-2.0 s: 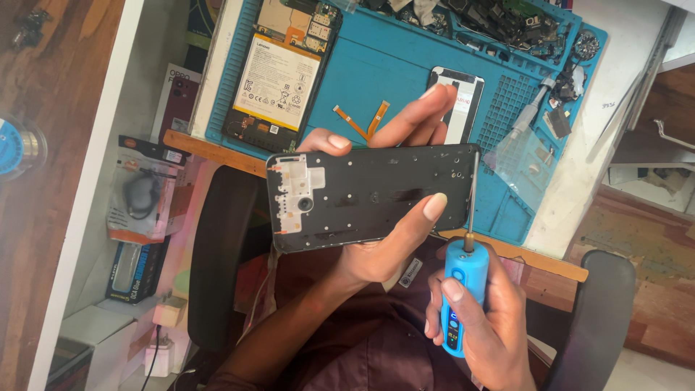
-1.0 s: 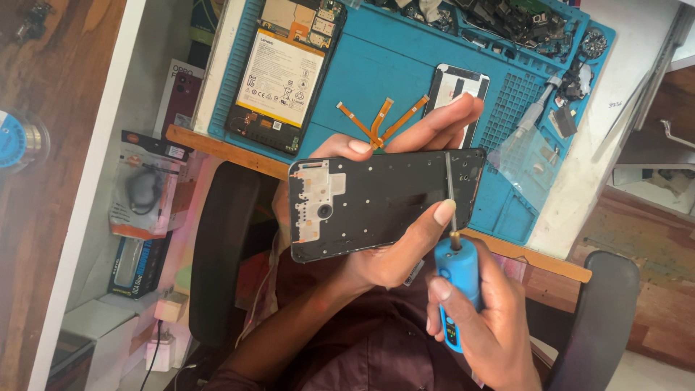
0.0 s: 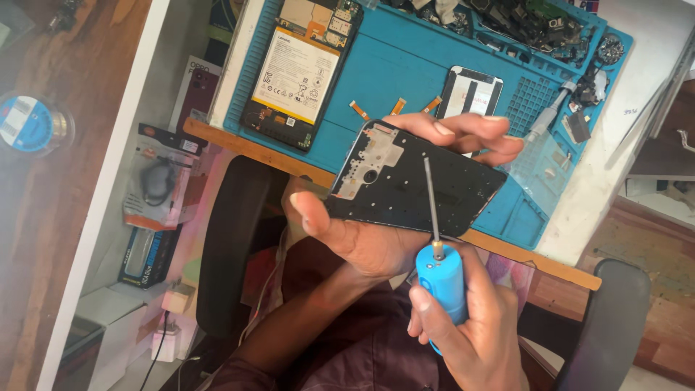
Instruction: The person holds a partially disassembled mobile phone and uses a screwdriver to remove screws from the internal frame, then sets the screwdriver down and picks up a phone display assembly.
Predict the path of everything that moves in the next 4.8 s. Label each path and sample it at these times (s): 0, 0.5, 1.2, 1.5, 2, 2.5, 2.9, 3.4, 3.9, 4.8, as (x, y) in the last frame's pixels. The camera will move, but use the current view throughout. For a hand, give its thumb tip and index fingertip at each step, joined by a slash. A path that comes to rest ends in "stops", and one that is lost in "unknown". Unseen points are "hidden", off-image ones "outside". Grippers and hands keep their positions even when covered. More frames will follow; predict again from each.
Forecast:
black phone frame: (415, 180) (417, 200) (417, 192) (416, 193) (410, 192) (412, 191) (416, 194) (410, 190) (405, 190) (403, 186)
blue electric screwdriver: (443, 282) (439, 282) (420, 310) (419, 313) (429, 310) (424, 313) (425, 311) (439, 303) (448, 294) (448, 295)
left hand: (288, 206)/(436, 157) (324, 238)/(399, 163) (321, 213)/(391, 181) (330, 218)/(391, 184) (322, 223)/(386, 184) (324, 217)/(387, 185) (327, 218)/(389, 187) (317, 213)/(383, 185) (312, 209)/(375, 188) (314, 203)/(371, 184)
right hand: (420, 287)/(425, 256) (418, 286)/(424, 248) (399, 324)/(397, 290) (400, 325)/(397, 294) (411, 319)/(406, 290) (406, 327)/(402, 294) (409, 321)/(404, 294) (417, 306)/(415, 285) (431, 295)/(429, 273) (431, 297)/(427, 273)

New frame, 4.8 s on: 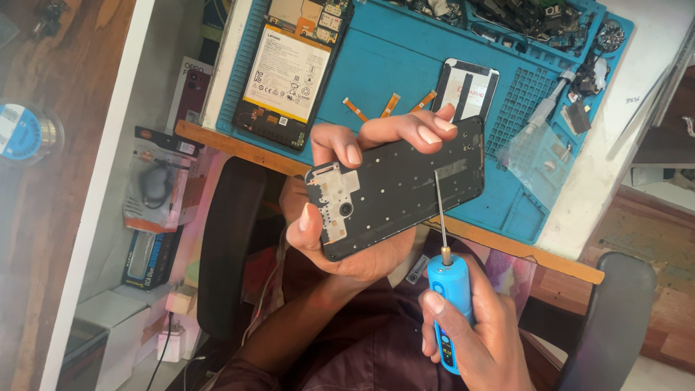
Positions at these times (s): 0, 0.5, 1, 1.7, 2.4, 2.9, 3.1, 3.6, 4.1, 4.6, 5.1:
black phone frame: (396, 187) (396, 185) (402, 189) (399, 186) (393, 189) (384, 188) (388, 190) (403, 188) (464, 205) (419, 177) (403, 167)
blue electric screwdriver: (450, 294) (447, 299) (453, 296) (447, 292) (456, 288) (470, 285) (469, 287) (457, 276) (515, 289) (455, 288) (494, 275)
left hand: (304, 207)/(364, 185) (304, 203)/(363, 184) (303, 206)/(363, 185) (308, 203)/(361, 186) (295, 206)/(353, 187) (280, 204)/(344, 186) (276, 201)/(345, 182) (293, 199)/(361, 172) (360, 189)/(420, 182) (294, 194)/(363, 160) (264, 190)/(341, 162)
right hand: (432, 296)/(428, 272) (427, 302)/(423, 279) (431, 301)/(429, 273) (427, 296)/(423, 272) (440, 286)/(435, 266) (453, 281)/(449, 260) (447, 290)/(445, 259) (442, 284)/(449, 239) (489, 288)/(496, 259) (435, 297)/(436, 253) (472, 279)/(468, 247)

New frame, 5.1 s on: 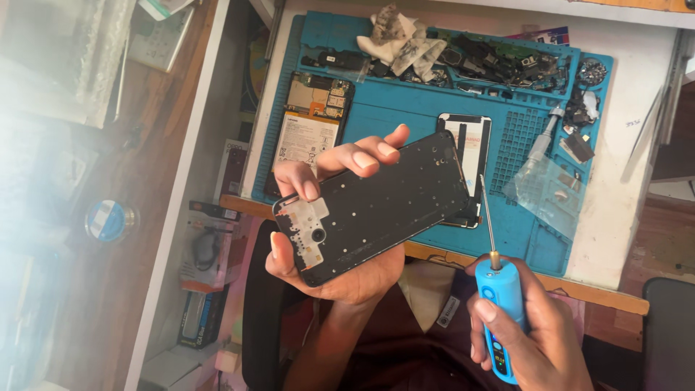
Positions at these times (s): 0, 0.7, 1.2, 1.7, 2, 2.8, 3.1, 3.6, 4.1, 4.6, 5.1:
black phone frame: (372, 209) (380, 222) (369, 220) (349, 233) (345, 243) (347, 242) (387, 255) (398, 236) (326, 178) (310, 188) (324, 187)
blue electric screwdriver: (502, 300) (469, 292) (473, 289) (467, 283) (468, 283) (531, 266) (521, 254) (505, 260) (494, 305) (485, 311) (493, 299)
left hand: (267, 239)/(325, 211) (273, 253)/(330, 225) (269, 254)/(324, 222) (258, 263)/(311, 230) (254, 266)/(306, 234) (268, 219)/(318, 221) (316, 170)/(369, 214) (353, 231)/(383, 152) (303, 158)/(342, 95) (295, 180)/(335, 103) (301, 166)/(350, 99)
right hand: (480, 306)/(474, 276) (453, 290)/(446, 265) (453, 286)/(447, 265) (449, 279)/(442, 254) (446, 279)/(443, 246) (502, 261)/(513, 228) (482, 248)/(503, 214) (479, 247)/(498, 215) (473, 313)/(471, 257) (463, 318)/(458, 271) (468, 307)/(466, 265)

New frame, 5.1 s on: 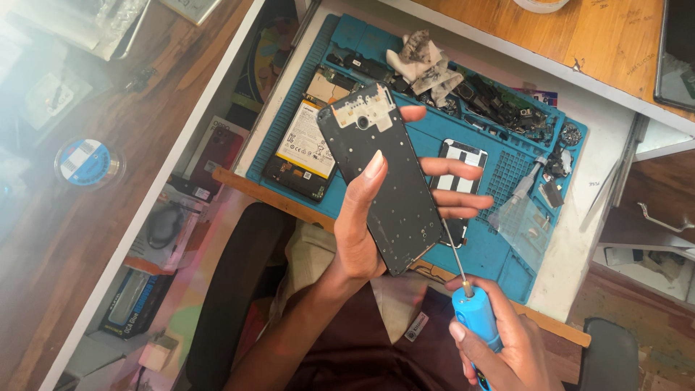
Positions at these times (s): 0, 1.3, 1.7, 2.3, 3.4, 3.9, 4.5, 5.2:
black phone frame: (381, 179) (410, 223) (394, 181) (399, 182) (401, 192) (405, 194) (410, 188) (364, 202)
blue electric screwdriver: (478, 323) (492, 263) (477, 294) (453, 322) (449, 314) (460, 310) (454, 306) (465, 327)
left hand: (375, 153)/(420, 110) (316, 186)/(411, 170) (342, 161)/(406, 123) (338, 160)/(441, 155) (345, 167)/(425, 139) (354, 167)/(436, 147) (355, 167)/(434, 144) (342, 208)/(380, 155)
right hand: (455, 327)/(455, 289) (471, 253)/(486, 225) (459, 283)/(461, 257) (429, 321)/(430, 286) (427, 314)/(428, 281) (435, 306)/(439, 277) (431, 303)/(434, 276) (441, 329)/(447, 274)

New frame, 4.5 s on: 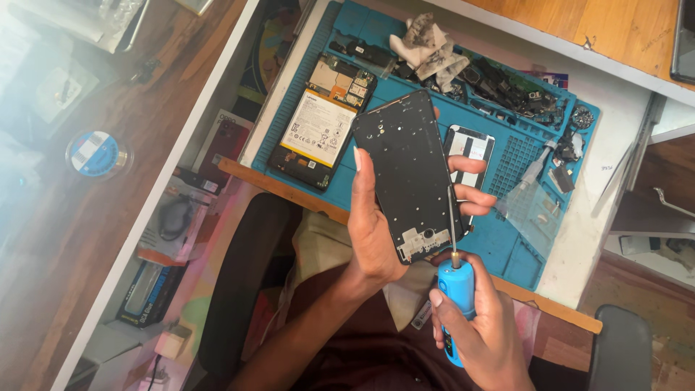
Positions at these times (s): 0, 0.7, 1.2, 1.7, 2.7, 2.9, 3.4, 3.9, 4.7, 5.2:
black phone frame: (408, 176) (361, 188) (374, 214) (362, 220) (368, 191) (370, 191) (368, 180) (384, 179) (401, 196) (397, 199)
blue electric screwdriver: (456, 294) (467, 314) (454, 303) (444, 300) (471, 295) (471, 296) (488, 305) (479, 297) (467, 300) (462, 299)
left hand: (353, 156)/(432, 131) (339, 194)/(376, 141) (426, 233)/(448, 155) (417, 232)/(437, 162) (392, 189)/(390, 144) (385, 184)/(393, 147) (315, 154)/(403, 153) (316, 151)/(422, 163) (343, 155)/(442, 181) (339, 156)/(443, 180)
right hand: (433, 292)/(436, 265) (443, 317)/(448, 262) (431, 304)/(432, 253) (421, 294)/(422, 250) (443, 286)/(450, 246) (443, 290)/(452, 250) (466, 309)/(467, 262) (453, 301)/(463, 257) (445, 302)/(453, 263) (440, 305)/(447, 267)

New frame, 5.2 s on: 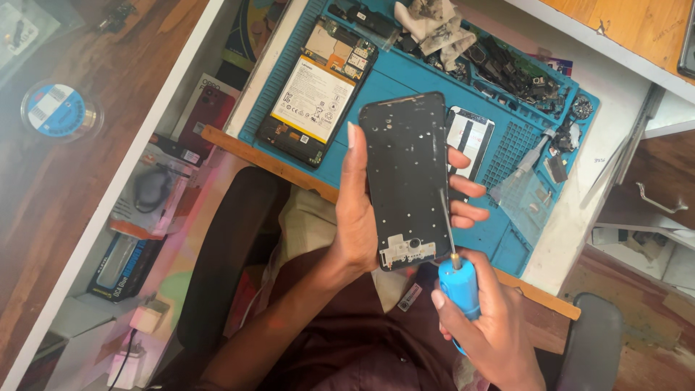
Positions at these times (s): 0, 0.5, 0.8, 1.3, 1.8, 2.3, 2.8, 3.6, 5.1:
black phone frame: (407, 181) (418, 189) (415, 185) (416, 191) (418, 193) (418, 195) (424, 202) (423, 202) (426, 226)
blue electric screwdriver: (460, 289) (453, 299) (456, 295) (456, 292) (464, 290) (463, 291) (471, 285) (473, 279) (487, 267)
left hand: (348, 130)/(459, 165) (364, 129)/(471, 150) (356, 132)/(467, 157) (356, 132)/(465, 162) (362, 131)/(467, 168) (368, 132)/(468, 169) (379, 139)/(467, 165) (381, 142)/(466, 164) (403, 164)/(466, 187)
right hand: (438, 293)/(447, 255) (432, 304)/(437, 267) (432, 295)/(438, 260) (434, 292)/(444, 257) (440, 291)/(447, 258) (441, 293)/(450, 259) (448, 287)/(456, 256) (448, 279)/(456, 251) (465, 272)/(481, 237)

